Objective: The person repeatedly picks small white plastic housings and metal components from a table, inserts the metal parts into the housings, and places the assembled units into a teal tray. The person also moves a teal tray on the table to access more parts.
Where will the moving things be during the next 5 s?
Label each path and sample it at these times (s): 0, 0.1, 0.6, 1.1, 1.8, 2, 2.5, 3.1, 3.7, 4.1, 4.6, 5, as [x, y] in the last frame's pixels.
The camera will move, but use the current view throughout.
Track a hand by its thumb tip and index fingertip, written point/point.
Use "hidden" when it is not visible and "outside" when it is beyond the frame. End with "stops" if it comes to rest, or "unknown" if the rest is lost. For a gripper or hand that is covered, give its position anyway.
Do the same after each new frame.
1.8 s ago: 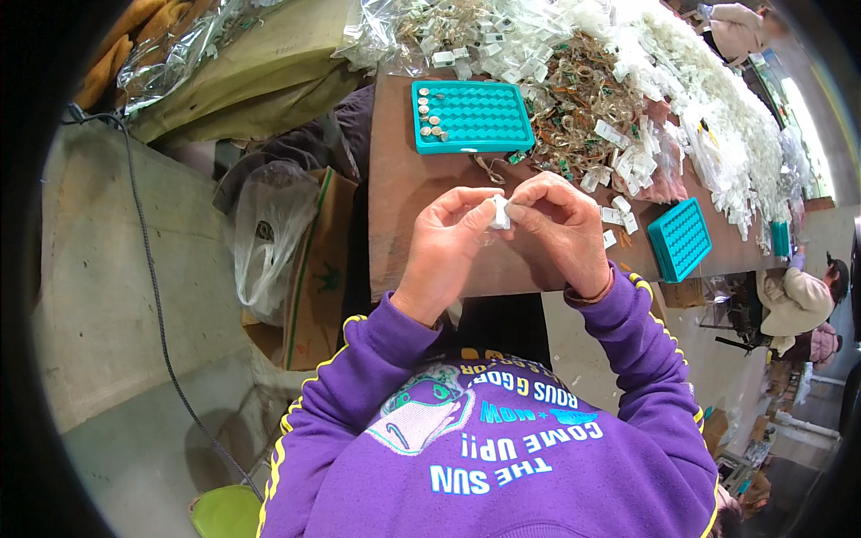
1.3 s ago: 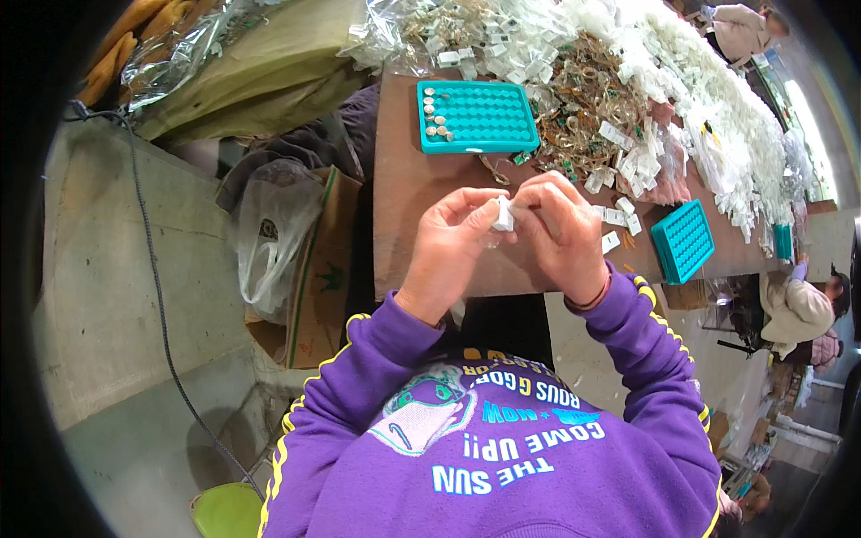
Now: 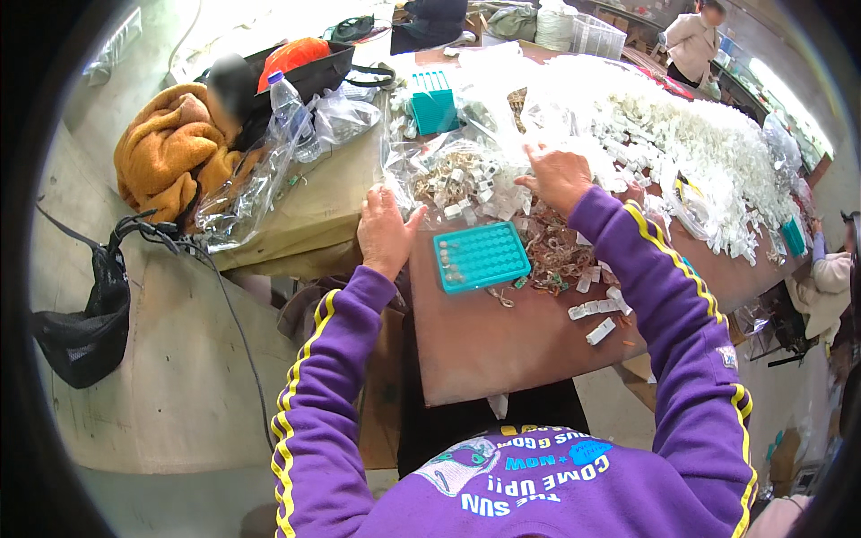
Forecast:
clear plastic bag of assembled lights: [451, 175] [456, 174] [440, 120] [443, 134] [438, 160] stops
white hinged plastic housing: hidden hidden hidden hidden hidden hidden [441, 208] [484, 298] [487, 323] [460, 335] [461, 340] [470, 339]
LED wire with small green circuit board: hidden hidden hidden hidden hidden hidden hidden hidden [521, 302] [507, 335] [502, 346] [511, 354]
left hand: [419, 205]/[389, 183] [417, 198]/[393, 184] [392, 105]/[390, 111] [383, 103]/[387, 110] [471, 211]/[465, 207] [474, 211]/[466, 206] [430, 218]/[429, 204] [481, 314]/[486, 293] [503, 329]/[504, 318] [477, 333]/[481, 321] [481, 339]/[483, 327] [489, 338]/[491, 326]
right hand: [525, 175]/[529, 153] [518, 170]/[521, 156] [486, 62]/[498, 68] [483, 66]/[485, 70] [584, 240]/[580, 223] [598, 286]/[593, 274] [488, 213]/[474, 210] [503, 198]/[502, 197] [555, 279]/[560, 288] [520, 356]/[531, 351] [516, 347]/[515, 341] [518, 348]/[519, 332]

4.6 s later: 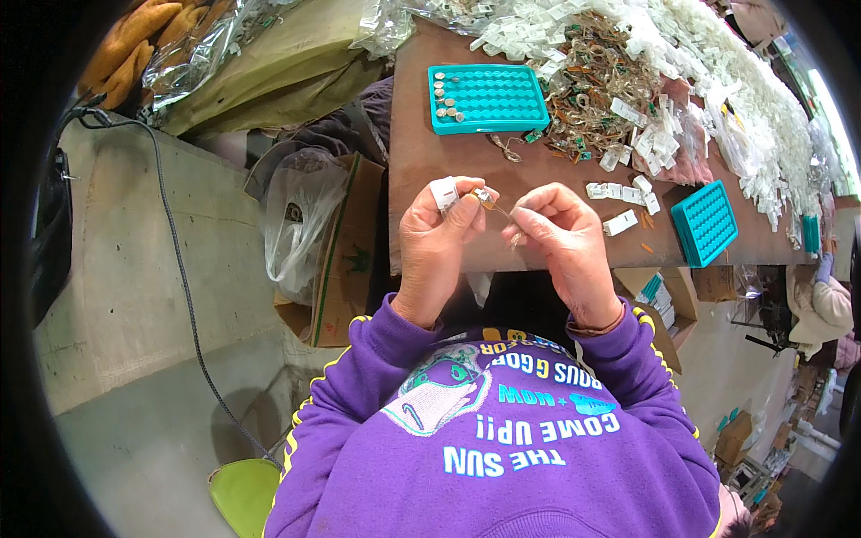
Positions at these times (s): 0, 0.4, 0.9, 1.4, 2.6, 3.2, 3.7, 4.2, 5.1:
white hinged plastic housing: [445, 195] [459, 195] [469, 192] [473, 193] [472, 206] [487, 184] [495, 181] [530, 215] [492, 188]
LED wire with small green circuit board: [499, 211] [510, 224] [516, 229] [517, 228] [520, 200] [527, 209] [519, 216] [528, 272] [506, 216]
left hand: [473, 197]/[478, 182] [484, 197]/[489, 182] [496, 197]/[504, 186] [498, 195]/[507, 187] [508, 203]/[509, 191] [491, 193]/[496, 178] [502, 205]/[487, 184] [525, 243]/[514, 219] [496, 199]/[481, 194]
right hand: [519, 215]/[518, 208] [521, 217]/[525, 197] [514, 212]/[517, 192] [514, 214]/[519, 199] [531, 212]/[533, 195] [534, 186]/[521, 188] [517, 203]/[511, 204] [522, 234]/[531, 225] [519, 215]/[520, 207]

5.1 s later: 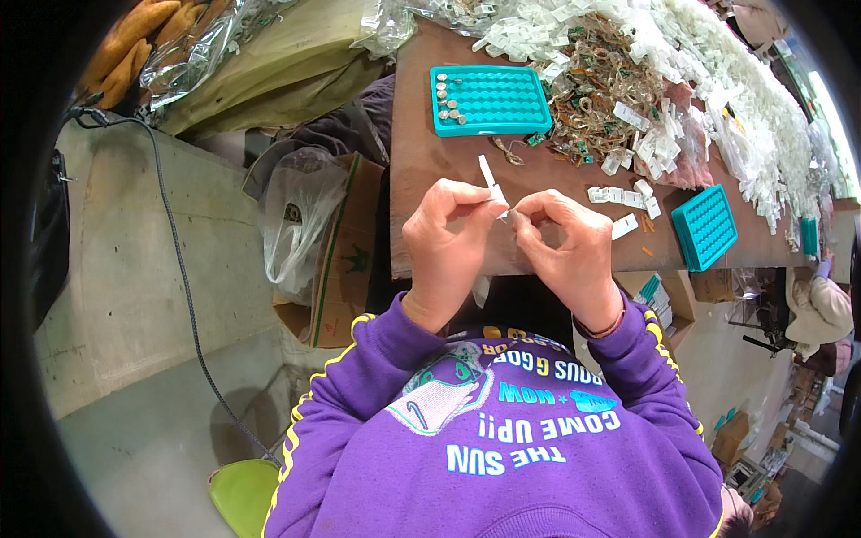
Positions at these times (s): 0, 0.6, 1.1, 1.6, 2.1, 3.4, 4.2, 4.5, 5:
white hinged plastic housing: [495, 192] [446, 154] [451, 156] [457, 155] [459, 154] [469, 156] [461, 153] stops
LED wire with small green circuit board: [509, 221] [473, 201] [467, 215] [472, 212] [475, 213] [470, 214] [473, 220] [472, 216] [467, 214]
silver button battery: [441, 77] [441, 77] [441, 77] [441, 77] [441, 77] [441, 77] [441, 77] [441, 77] [461, 92]
left hand: [498, 203]/[484, 198] [431, 161]/[441, 157] [442, 167]/[443, 159] [443, 167]/[449, 157] [443, 166]/[450, 159] [453, 167]/[459, 158] [446, 161]/[455, 156] stops
right hand: [521, 219]/[523, 211] [497, 140]/[496, 128] [479, 89]/[482, 82] [470, 82]/[467, 77] [513, 106]/[510, 100] [485, 178]/[477, 165] [479, 186]/[458, 162] [462, 76]/[452, 65] [470, 94]/[470, 88]

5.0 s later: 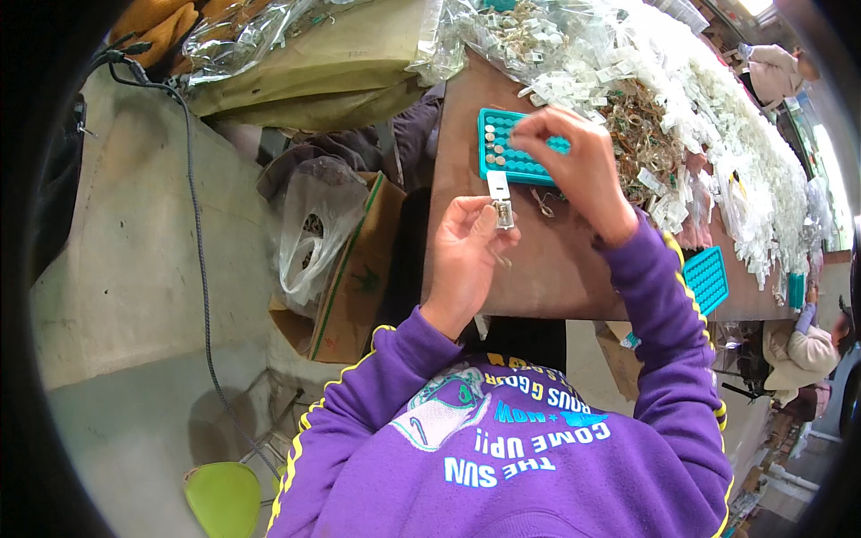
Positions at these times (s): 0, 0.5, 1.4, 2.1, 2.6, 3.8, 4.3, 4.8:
white hinged plastic housing: [500, 200] [512, 208] [549, 240] [557, 252] [533, 238] [538, 241] [553, 242] [557, 246]
LED wire with small green circuit board: [500, 257] [502, 265] [531, 289] [545, 289] [533, 280] [541, 283] stops
silver button battery: [513, 141] [511, 216] hidden hidden hidden hidden hidden hidden
left hand: [486, 206]/[491, 201] [498, 212]/[503, 209] [527, 226]/[547, 219] [538, 244]/[555, 235] [519, 233]/[529, 220] [524, 236]/[530, 221] [539, 230]/[552, 221] [545, 236]/[554, 226]
right hand: [520, 144]/[520, 138] [520, 219]/[524, 210] [554, 233]/[559, 219] [565, 280]/[573, 259] [714, 234]/[716, 225] [706, 223]/[707, 221] [581, 234]/[577, 229] [577, 247]/[578, 232]

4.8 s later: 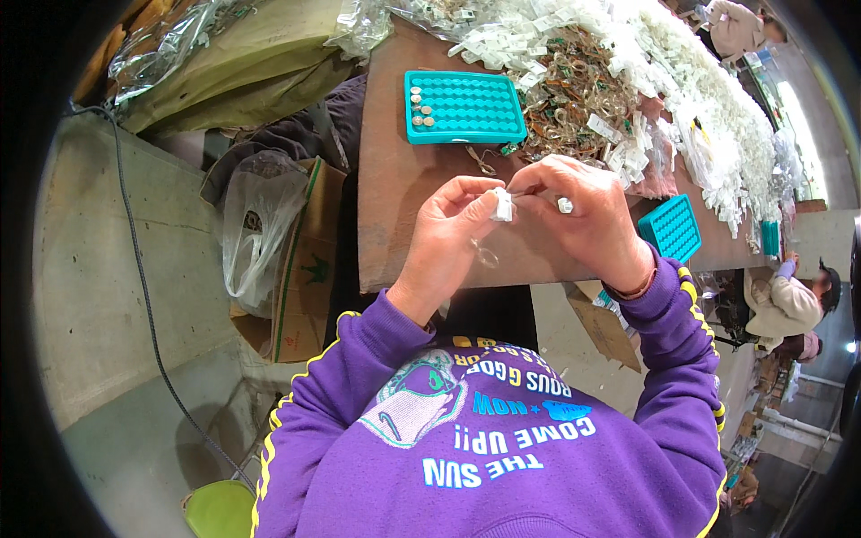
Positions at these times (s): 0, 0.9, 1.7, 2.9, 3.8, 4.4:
white hinged plastic housing: [502, 206] [501, 207] [526, 261] hidden hidden hidden
white hinged plastic housing: hidden hidden hidden hidden [474, 55] [428, 47]
left hand: [486, 196]/[497, 184] [486, 193]/[499, 187] [517, 257]/[523, 250] [484, 63]/[483, 56] [470, 61]/[466, 55] [420, 43]/[418, 40]
right hand: [523, 203]/[521, 186] [517, 203]/[521, 195] [566, 203]/[576, 179] [573, 250]/[573, 242] [554, 248]/[555, 241] [539, 191]/[540, 184]

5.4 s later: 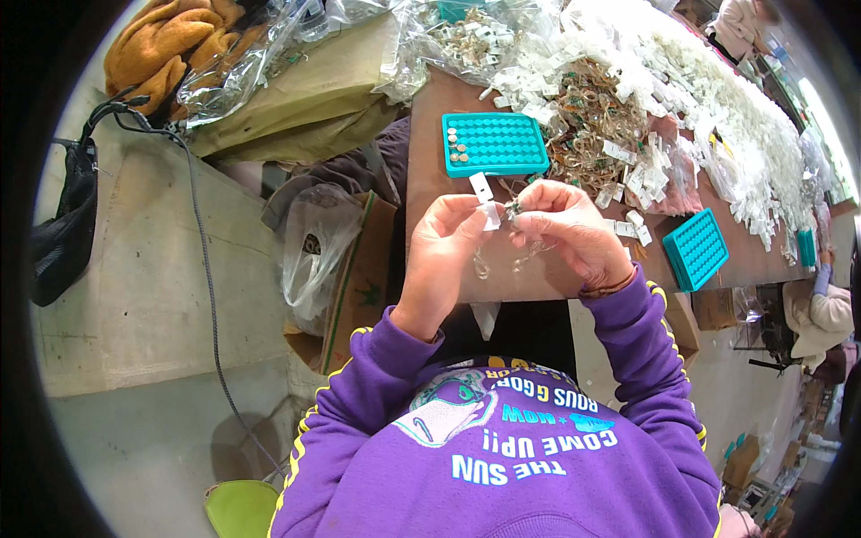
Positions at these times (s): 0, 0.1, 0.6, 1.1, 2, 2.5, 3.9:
white hinged plastic housing: [486, 200] [494, 206] [506, 220] [536, 259] [507, 217] [508, 214] [505, 222]
LED wire with small green circuit board: [521, 231] [522, 239] [525, 251] [520, 304] [516, 274] [516, 255] [500, 273]
left hand: [479, 212]/[480, 200] [489, 220]/[486, 208] [506, 241]/[498, 227] [525, 276]/[522, 264] [510, 232]/[498, 224] [510, 232]/[496, 227] [487, 225]/[499, 223]
right hand: [523, 217]/[521, 211] [525, 225]/[518, 219] [527, 240]/[520, 239] [525, 281]/[530, 268] [522, 262]/[522, 265] [523, 255]/[524, 251] [503, 263]/[502, 255]

